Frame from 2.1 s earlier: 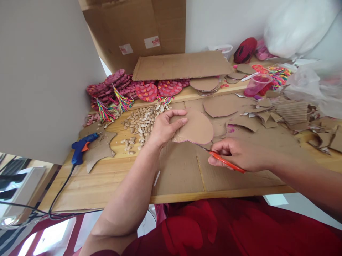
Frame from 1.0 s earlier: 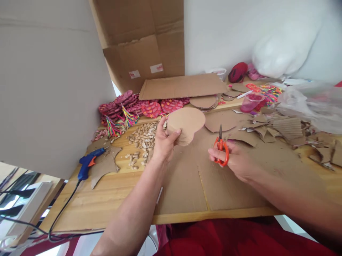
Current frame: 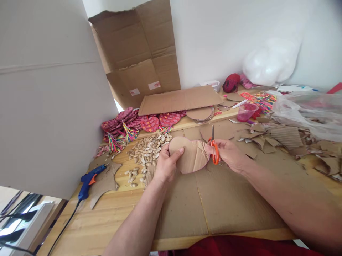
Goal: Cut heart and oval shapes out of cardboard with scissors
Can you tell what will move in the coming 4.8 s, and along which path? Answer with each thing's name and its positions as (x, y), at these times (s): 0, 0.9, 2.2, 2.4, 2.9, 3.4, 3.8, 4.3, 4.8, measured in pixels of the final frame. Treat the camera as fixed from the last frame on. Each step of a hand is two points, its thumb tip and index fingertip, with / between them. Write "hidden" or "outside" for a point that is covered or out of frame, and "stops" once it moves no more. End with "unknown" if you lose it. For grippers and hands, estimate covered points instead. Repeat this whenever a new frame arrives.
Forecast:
orange-handled scissors: (214, 146) (215, 144) (215, 144) (219, 144) (218, 147) (217, 148) (229, 136) (215, 122) (202, 121)
plain cardboard heart: (189, 154) (192, 155) (194, 155) (196, 157) (196, 158) (196, 163) (187, 153) stops
left hand: (184, 149)/(179, 143) (187, 151)/(181, 143) (189, 152)/(186, 146) (190, 153)/(187, 146) (190, 154)/(187, 147) (191, 157)/(188, 149) (183, 148)/(178, 143) stops
right hand: (202, 149)/(207, 150) (205, 144)/(209, 147) (204, 146)/(209, 146) (206, 143)/(210, 147) (205, 147)/(210, 147) (202, 147)/(212, 152) (217, 129)/(220, 138) (208, 124)/(211, 121) (202, 122)/(203, 119)

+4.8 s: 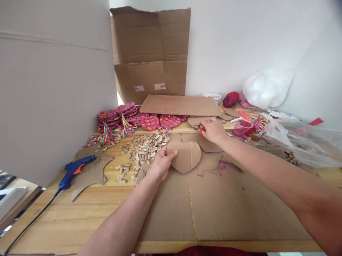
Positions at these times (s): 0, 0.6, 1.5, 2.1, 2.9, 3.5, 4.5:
orange-handled scissors: (200, 129) (195, 125) (226, 131) (211, 151) (220, 149) (223, 150) (224, 151)
plain cardboard heart: (184, 156) (183, 154) (178, 150) hidden hidden hidden hidden
cardboard heart with red-printed white tape: (197, 121) (199, 120) (198, 133) (185, 145) (189, 149) stops
left hand: (180, 150)/(178, 146) (179, 149)/(176, 144) (174, 144)/(172, 139) (177, 147)/(171, 136) (178, 149)/(175, 139) (176, 149)/(174, 140) (177, 149)/(174, 143)
right hand: (201, 129)/(202, 127) (192, 127)/(198, 120) (210, 125)/(213, 130) (197, 146)/(203, 148) (204, 146)/(209, 146) (205, 147)/(211, 148) (206, 149)/(211, 150)

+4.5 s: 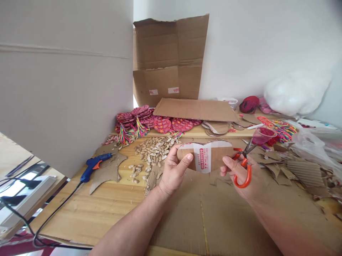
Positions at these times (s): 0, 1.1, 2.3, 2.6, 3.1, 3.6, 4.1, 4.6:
orange-handled scissors: (243, 161) (249, 166) (244, 161) (245, 160) (244, 162) (245, 164) (235, 167) (235, 159)
left hand: (191, 154)/(188, 148) (190, 154)/(187, 148) (193, 154)/(191, 150) (195, 155)/(192, 150) (194, 154)/(192, 148) (194, 154)/(192, 148) (193, 153)/(190, 148) (200, 156)/(205, 160)
right hand: (223, 157)/(228, 159) (225, 160)/(229, 161) (224, 156)/(228, 157) (225, 155)/(229, 155) (224, 155)/(230, 156) (223, 158)/(229, 162) (215, 163)/(221, 161) (219, 155)/(220, 156)

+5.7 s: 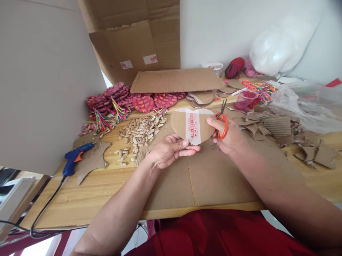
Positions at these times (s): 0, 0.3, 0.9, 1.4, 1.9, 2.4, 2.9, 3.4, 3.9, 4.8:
orange-handled scissors: (222, 121) (222, 121) (220, 123) (220, 123) (221, 123) (230, 124) (224, 133) (219, 131) (223, 133) (226, 131)
cardboard heart with red-printed white tape: (193, 126) (193, 126) (192, 127) (192, 127) (192, 128) (193, 122) (189, 137) (184, 138) (187, 135) (187, 137)
left hand: (192, 142)/(195, 140) (192, 144)/(194, 140) (185, 133)/(175, 114) (184, 132)/(174, 116) (183, 131)/(173, 116) (177, 126)/(172, 122) (178, 134)/(173, 131) (178, 135)/(172, 134) (178, 135)/(169, 132) (178, 137)/(169, 133)
right hand: (206, 119)/(212, 123) (205, 119)/(213, 123) (204, 120)/(211, 123) (203, 121)/(211, 124) (204, 121)/(211, 123) (206, 124)/(213, 123) (213, 135)/(208, 127) (207, 134)/(205, 126) (202, 136)/(206, 130) (203, 135)/(208, 130)

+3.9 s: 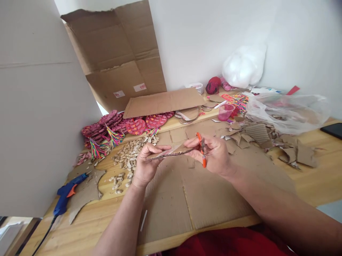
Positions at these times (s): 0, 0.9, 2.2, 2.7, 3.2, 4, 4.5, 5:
orange-handled scissors: (203, 149) (204, 148) (201, 143) (198, 144) stops
cardboard heart with red-printed white tape: (174, 154) (173, 157) (171, 148) (169, 150) stops
left hand: (166, 155)/(158, 154) (166, 157)/(157, 155) (164, 150)/(158, 144) (165, 148)/(158, 141) (168, 148)/(163, 144) (168, 148)/(166, 147) (168, 148)/(165, 146) (167, 148)/(165, 144)
right hand: (185, 155)/(188, 149) (186, 153)/(190, 148) (184, 146)/(194, 146) (183, 146)/(191, 148) (180, 147)/(188, 150) stops

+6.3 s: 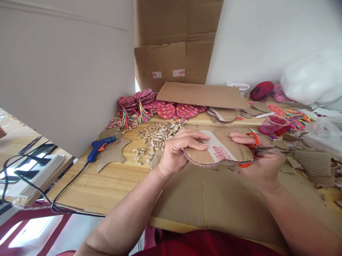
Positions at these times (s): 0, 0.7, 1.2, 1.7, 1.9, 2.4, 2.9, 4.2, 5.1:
orange-handled scissors: (254, 149) (254, 144) (249, 145) (244, 153) (240, 155) (235, 156) (243, 155) (247, 167) (257, 154)
plain cardboard heart: (217, 149) (220, 156) (216, 156) (207, 153) (206, 145) (202, 141) (204, 148) (205, 156) (204, 149)
cardboard heart with red-printed white tape: (217, 156) (221, 162) (217, 161) (207, 159) (205, 148) (202, 146) (202, 153) (204, 162) (204, 154)
left hand: (209, 149)/(210, 150) (214, 161)/(214, 160) (212, 165)/(212, 159) (202, 158)/(203, 154) (197, 151)/(192, 146) (200, 149)/(197, 146) (201, 153)/(205, 148) (210, 158)/(214, 154) (204, 153)/(209, 147)
right hand: (230, 148)/(233, 139) (225, 153)/(232, 140) (221, 157)/(229, 141) (222, 154)/(225, 146) (220, 155)/(226, 154) (218, 154)/(226, 159) (227, 152)/(226, 141) (222, 164)/(223, 158) (234, 147)/(236, 143)

